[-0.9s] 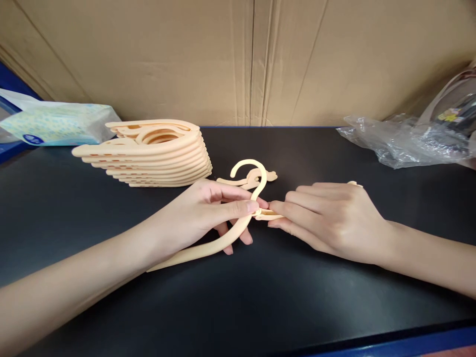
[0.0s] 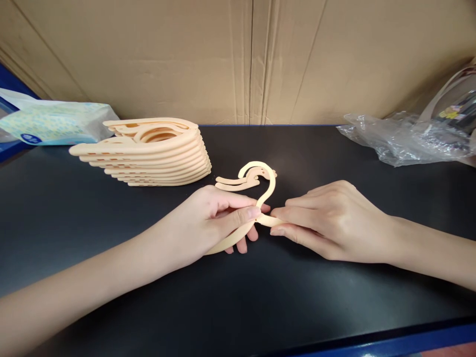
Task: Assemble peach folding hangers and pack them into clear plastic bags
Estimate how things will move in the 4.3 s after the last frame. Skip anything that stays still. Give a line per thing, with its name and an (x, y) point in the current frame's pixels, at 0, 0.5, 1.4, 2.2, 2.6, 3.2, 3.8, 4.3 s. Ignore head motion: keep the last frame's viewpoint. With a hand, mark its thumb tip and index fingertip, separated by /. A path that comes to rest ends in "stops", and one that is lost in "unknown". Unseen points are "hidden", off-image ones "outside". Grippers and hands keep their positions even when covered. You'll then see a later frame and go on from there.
peach folding hanger body with hook: (257, 217) (253, 224) (253, 223) (313, 204) (307, 203) (334, 170) (330, 170) (331, 166)
peach hanger clip arm: (238, 186) (238, 186) (238, 186) (238, 186) (238, 186) (245, 195) (249, 200) (249, 199)
left hand: (266, 211)/(268, 228) (269, 236)/(235, 243) (267, 231)/(237, 240) (262, 224)/(268, 199) (255, 217)/(254, 186) (221, 196)/(246, 187) (254, 208)/(241, 203) (246, 203)/(238, 220)
right hand: (276, 228)/(277, 224) (268, 231)/(291, 209) (279, 214)/(276, 205) (313, 170)/(299, 178) (288, 179)/(289, 178) (279, 209)/(282, 203) (287, 198)/(275, 196) (282, 204)/(274, 200)

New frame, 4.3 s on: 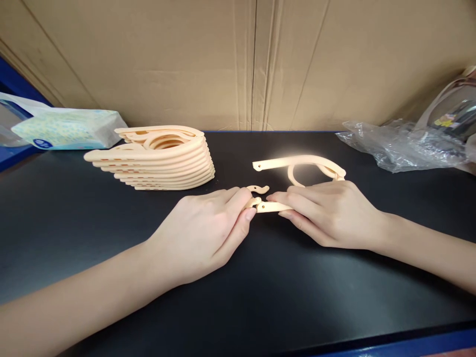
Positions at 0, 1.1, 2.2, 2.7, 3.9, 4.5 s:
peach folding hanger body with hook: (331, 173) (326, 179) (319, 186) (321, 183) (327, 177) (314, 202)
peach hanger clip arm: (253, 203) (250, 214) (249, 230) (245, 231) (248, 223) (244, 231)
left hand: (250, 208)/(243, 224) (259, 221)/(230, 219) (254, 225)/(230, 234) (257, 225)/(237, 226) (255, 219)/(245, 226) (249, 226)/(240, 235)
right hand: (284, 209)/(277, 205) (282, 218)/(271, 211) (281, 228)/(269, 221) (281, 225)/(266, 219) (280, 226)/(266, 209) (296, 172)/(286, 180)

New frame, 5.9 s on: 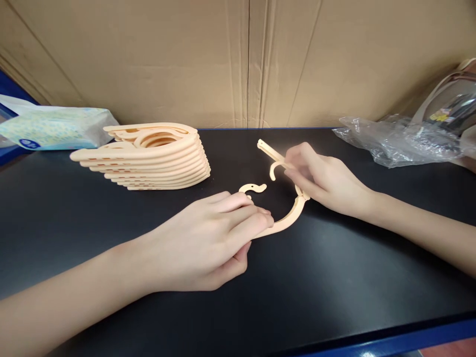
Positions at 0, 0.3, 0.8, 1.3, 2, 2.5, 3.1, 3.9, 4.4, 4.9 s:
peach folding hanger body with hook: (300, 200) (305, 208) (313, 208) (310, 201) (280, 224) (295, 215) (240, 232) (221, 223) (240, 219) (246, 211)
peach hanger clip arm: hidden (261, 205) (261, 205) (261, 205) (246, 203) (236, 202) (255, 199) (244, 183) (248, 179) (238, 169)
peach hanger clip arm: (248, 188) (248, 188) (248, 186) (238, 175) (270, 211) (316, 177) (299, 176) (295, 200) (286, 180) (286, 182)
left hand: (248, 234)/(270, 232) (226, 211)/(260, 200) (236, 200)/(245, 195) (215, 199)/(235, 175) (246, 206)/(258, 205) (255, 225)/(254, 223) (243, 211)/(237, 209) (226, 186)/(224, 190) (267, 254)/(255, 243) (256, 217)/(246, 221)
right hand: (289, 173)/(286, 168) (290, 182)/(290, 178) (297, 183)/(290, 177) (304, 173)/(306, 169) (278, 212)/(268, 201) (301, 139)/(320, 172) (280, 184)/(299, 195) (275, 215)/(282, 202) (284, 186)/(273, 187) (285, 180)/(307, 198)

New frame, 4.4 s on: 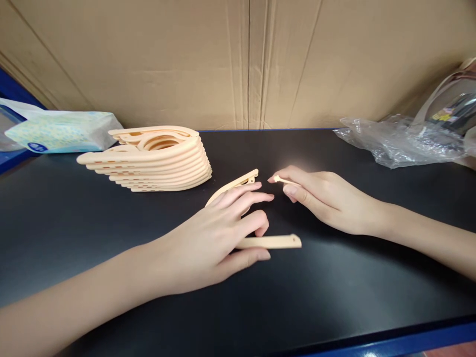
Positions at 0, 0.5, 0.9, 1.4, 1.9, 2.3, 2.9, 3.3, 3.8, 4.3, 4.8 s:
peach folding hanger body with hook: (242, 220) (247, 212) (247, 208) (250, 207) (252, 210) (254, 211) (253, 214) (253, 214) (253, 215) (243, 221) (236, 224)
peach hanger clip arm: (249, 180) (239, 170) (242, 170) (244, 170) (252, 178) (254, 180) (255, 182) (255, 181) (256, 183) (250, 173) (250, 176)
peach hanger clip arm: (286, 181) (287, 183) (290, 187) (297, 189) (298, 198) (295, 202) (297, 206) (299, 206) (300, 209) (309, 221) (296, 228)
left hand: (268, 254)/(257, 244) (257, 218)/(247, 222) (256, 214)/(244, 219) (256, 216)/(248, 227) (257, 220)/(252, 228) (258, 220)/(250, 229) (257, 223)/(247, 232) (259, 222)/(250, 229) (258, 224)/(250, 230) (256, 210)/(249, 215) (238, 205)/(253, 194)
right hand: (284, 187)/(274, 188) (286, 181)/(308, 199) (288, 183)/(309, 203) (279, 205)/(307, 209) (285, 205)/(307, 211) (287, 207)/(302, 209) (285, 208)/(301, 207) (286, 207)/(303, 210) (287, 206)/(304, 213) (289, 273)/(316, 230) (282, 254)/(299, 236)

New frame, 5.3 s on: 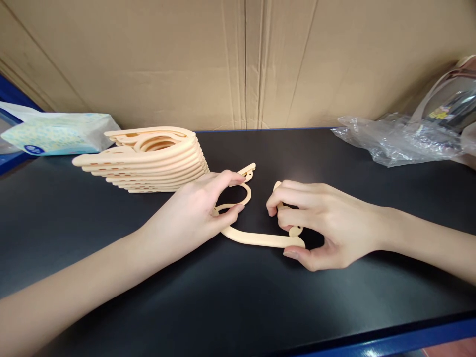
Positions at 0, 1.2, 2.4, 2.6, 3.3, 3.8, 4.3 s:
peach folding hanger body with hook: (232, 224) (234, 227) (260, 213) (268, 213) (277, 213) (278, 208) (276, 207)
peach hanger clip arm: (247, 176) (242, 176) (249, 182) (252, 188) (248, 198) (248, 194) (248, 194)
peach hanger clip arm: (292, 226) (271, 231) (271, 194) (275, 193) (248, 217) stops
left hand: (243, 203)/(247, 185) (243, 203)/(244, 191) (237, 200)/(255, 191) (242, 206)/(256, 188) (259, 237)/(259, 188) (262, 238)/(257, 182) (260, 232)/(257, 182)
right hand: (287, 244)/(299, 240) (276, 260)/(278, 244) (282, 191)/(276, 191) (274, 206)/(272, 197) (274, 198)/(283, 201) (275, 196)/(289, 211) (274, 196)/(286, 211)

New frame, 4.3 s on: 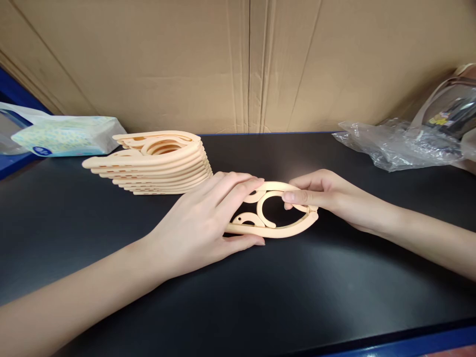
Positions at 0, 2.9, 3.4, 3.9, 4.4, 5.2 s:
peach folding hanger body with hook: (279, 210) hidden hidden (151, 139) stops
peach hanger clip arm: (251, 197) hidden hidden (126, 137) stops
peach hanger clip arm: (250, 218) hidden hidden (116, 151) stops
right hand: (277, 200)/(289, 214) (280, 200)/(263, 186) (279, 200)/(263, 185) (279, 199)/(263, 184) (279, 199)/(262, 185) (289, 199)/(272, 183)

